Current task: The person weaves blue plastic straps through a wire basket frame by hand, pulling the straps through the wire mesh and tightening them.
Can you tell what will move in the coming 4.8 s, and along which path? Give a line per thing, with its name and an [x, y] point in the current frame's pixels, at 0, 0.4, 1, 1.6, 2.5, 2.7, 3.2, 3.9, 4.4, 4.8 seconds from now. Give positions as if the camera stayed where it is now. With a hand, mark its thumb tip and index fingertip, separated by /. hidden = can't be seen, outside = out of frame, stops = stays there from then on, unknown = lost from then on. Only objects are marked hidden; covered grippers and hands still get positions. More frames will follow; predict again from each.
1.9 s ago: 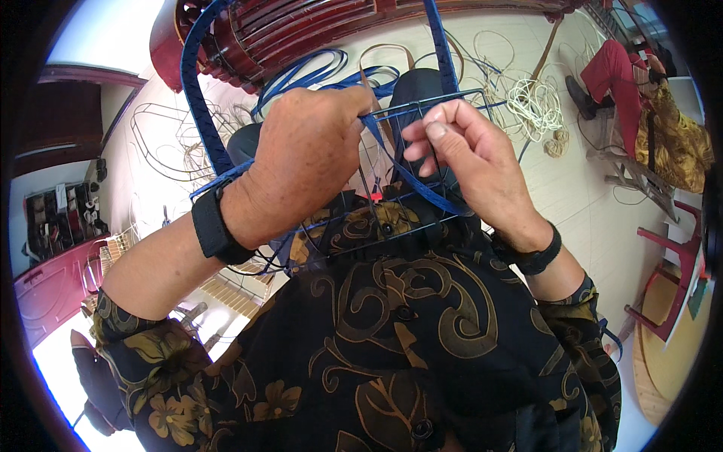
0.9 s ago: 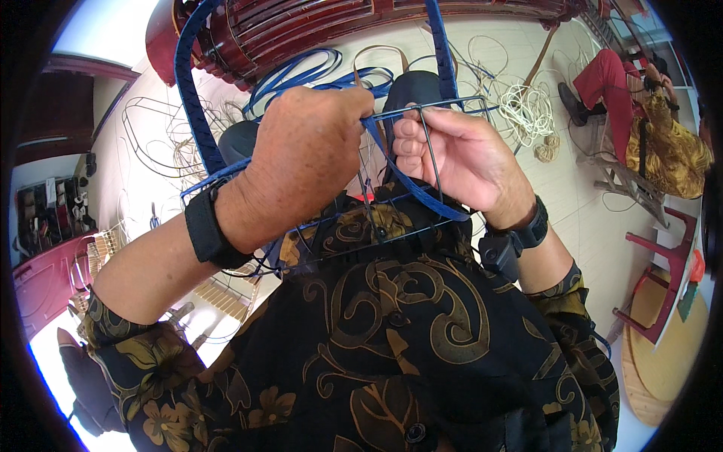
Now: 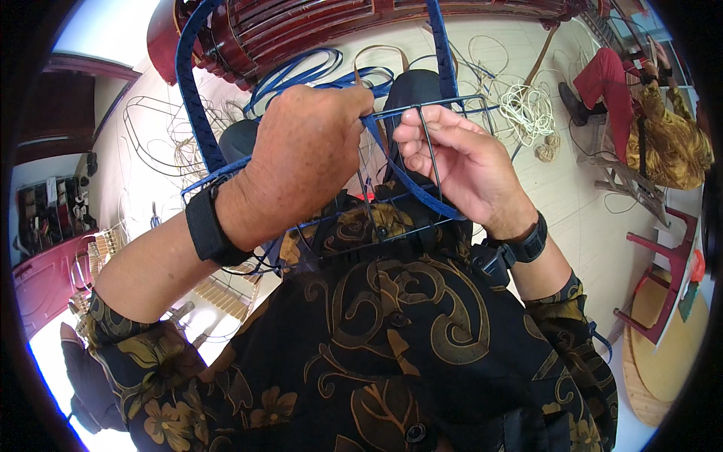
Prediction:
wire basket frame with blue handle: [364, 186] [362, 185] [362, 184] [362, 185] [354, 184] [356, 183] [356, 177] [359, 172] [355, 175] [361, 172]
blue plastic strap: [407, 181] [406, 179] [406, 180] [372, 123] [394, 98] [388, 99] [388, 102] [389, 110] [399, 111] [401, 107]
left hand: [347, 114]/[353, 117] [347, 114]/[354, 116] [349, 118]/[358, 117] [352, 114]/[358, 114] [351, 124]/[364, 126] [352, 124]/[365, 124] [355, 123]/[363, 130] [357, 116]/[360, 134] [351, 106]/[371, 110] [380, 99]/[379, 115]
right hand: [432, 119]/[408, 115] [430, 110]/[411, 116] [428, 115]/[415, 118] [392, 153]/[393, 131] [414, 90]/[418, 79] [408, 90]/[415, 80] [404, 88]/[417, 88] [418, 113]/[429, 98] [432, 125]/[434, 117] [434, 123]/[435, 121]

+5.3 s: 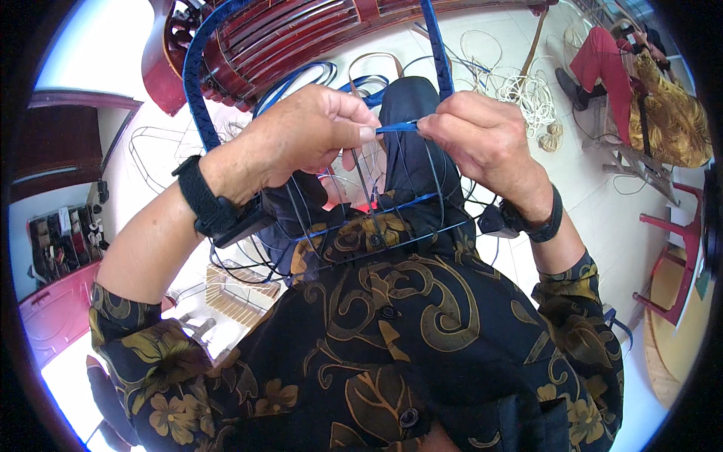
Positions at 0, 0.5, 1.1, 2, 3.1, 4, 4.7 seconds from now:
wire basket frame with blue handle: [356, 186] [358, 185] [358, 184] [366, 174] [359, 176] [362, 175] [366, 179]
blue plastic strap: [398, 128] [399, 132] [420, 137] [430, 172] [415, 85] [518, 133] [429, 105]
left hand: [374, 133]/[377, 138] [377, 128]/[378, 137] [387, 125]/[366, 137] [381, 127]/[371, 123] [385, 111]/[369, 134] [376, 109]/[372, 128] [378, 111]/[383, 119]
right hand: [439, 133]/[432, 130] [441, 149]/[434, 140] [466, 130]/[464, 112] [402, 140]/[374, 144] [447, 53]/[448, 47] [685, 247]/[688, 239] [454, 125]/[459, 84]

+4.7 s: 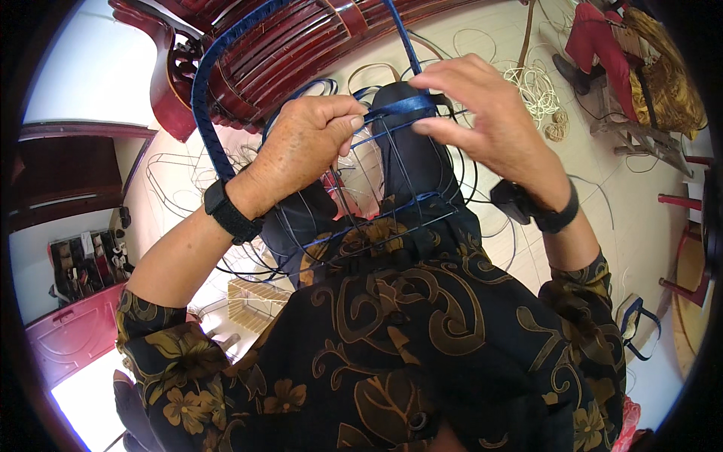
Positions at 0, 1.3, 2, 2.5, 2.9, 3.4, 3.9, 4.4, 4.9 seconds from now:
blue plastic strap: [404, 106] [391, 121] [399, 133] [406, 138] [413, 144] [400, 193] [396, 188] [390, 91] [490, 63]
left hand: [356, 120]/[363, 127] [354, 142]/[370, 132] [374, 122]/[378, 140] [386, 134]/[385, 143] [380, 124]/[378, 123] [370, 132]/[366, 131] [371, 135]/[369, 128] [364, 129]/[360, 106] [364, 132]/[376, 133]
right hand: [424, 121]/[422, 80] [412, 111]/[415, 107] [437, 143]/[420, 133] [445, 148]/[433, 144] [450, 156]/[448, 137] [399, 112]/[388, 113] [393, 149]/[374, 150] [404, 62]/[399, 58] unknown

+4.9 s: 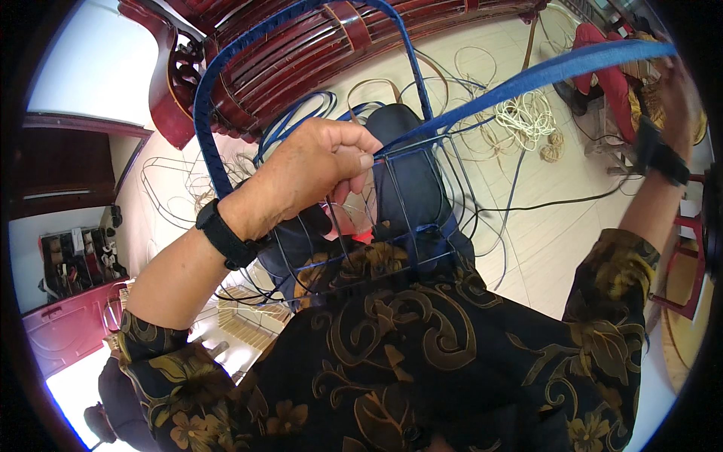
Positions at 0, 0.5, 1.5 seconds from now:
blue plastic strap: [497, 96] [498, 150] [423, 151]
left hand: [368, 159]/[379, 160] [359, 167]/[376, 157] [349, 164]/[366, 157]

